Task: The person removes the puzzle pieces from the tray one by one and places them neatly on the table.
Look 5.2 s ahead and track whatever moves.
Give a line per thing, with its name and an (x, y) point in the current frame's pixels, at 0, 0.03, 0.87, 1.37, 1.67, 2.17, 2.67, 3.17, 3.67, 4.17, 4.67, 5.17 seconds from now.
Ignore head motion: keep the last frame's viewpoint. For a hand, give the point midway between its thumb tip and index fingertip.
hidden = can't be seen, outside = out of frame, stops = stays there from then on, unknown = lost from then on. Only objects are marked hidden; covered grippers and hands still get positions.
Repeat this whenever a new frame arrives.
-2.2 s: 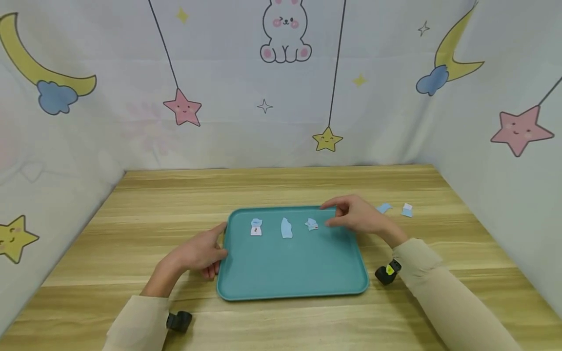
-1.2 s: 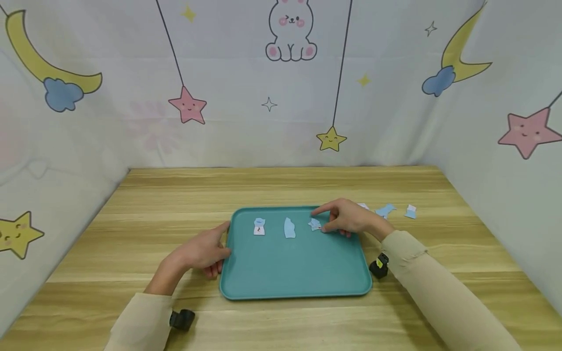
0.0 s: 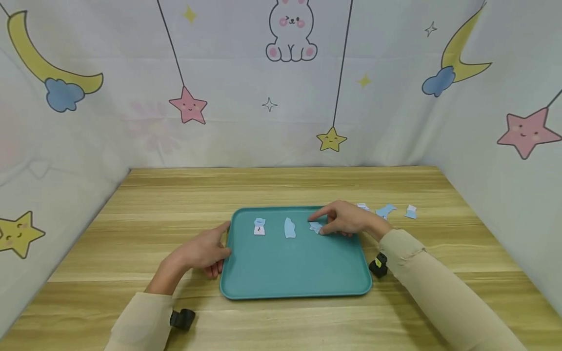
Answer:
small jagged light blue puzzle piece: (315, 227) (316, 227) (320, 226) (332, 224) (344, 224) (364, 228) (373, 238) (373, 244) stops
right hand: (309, 226) (309, 226) (314, 226) (326, 222) (338, 224) (357, 227) (366, 237) (366, 241) (360, 225) (337, 214) (310, 214) (294, 222)

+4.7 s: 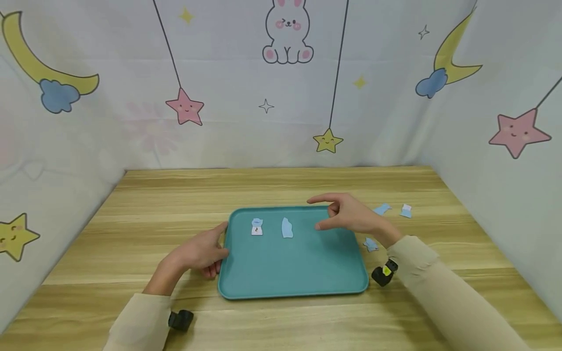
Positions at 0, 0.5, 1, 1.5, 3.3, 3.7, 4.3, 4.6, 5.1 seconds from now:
long light blue puzzle piece: (287, 228) (287, 228) (287, 228) (287, 227) (306, 226) (315, 228) (327, 228) (334, 230) (350, 231)
right hand: (307, 214) (291, 223) (286, 226) (282, 225) (300, 224) (309, 226) (323, 227) (329, 228) (345, 230)

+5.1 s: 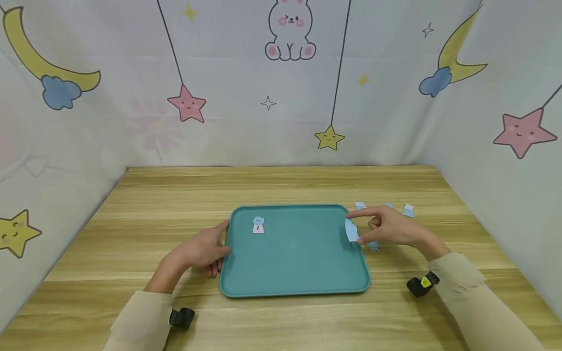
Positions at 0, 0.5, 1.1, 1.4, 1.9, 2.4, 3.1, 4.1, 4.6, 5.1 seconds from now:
long light blue puzzle piece: (351, 230) (372, 235) (389, 235) (394, 236) (395, 238) (393, 242) stops
right hand: (346, 229) (365, 232) (383, 233) (388, 234) (389, 235) (388, 230) (354, 212) (304, 216) (289, 220) (276, 223)

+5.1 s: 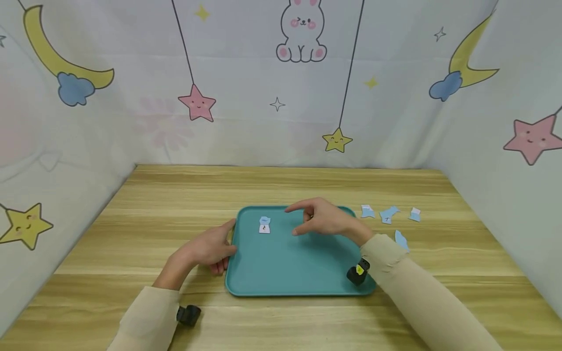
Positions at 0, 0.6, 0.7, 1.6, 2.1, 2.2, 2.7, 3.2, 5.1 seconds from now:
blue and white puzzle piece with a red mark: (264, 225) (264, 225) (264, 225) (264, 225) (265, 225) (266, 225) (274, 225) (288, 221) (352, 229)
right hand: (284, 221) (270, 223) (269, 223) (260, 224) (260, 224) (261, 224) (269, 222) (283, 219) (346, 227)

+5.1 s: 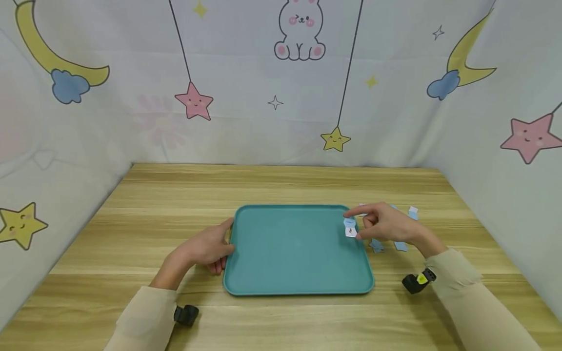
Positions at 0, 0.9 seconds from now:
blue and white puzzle piece with a red mark: (350, 227) (387, 232)
right hand: (344, 225) (381, 231)

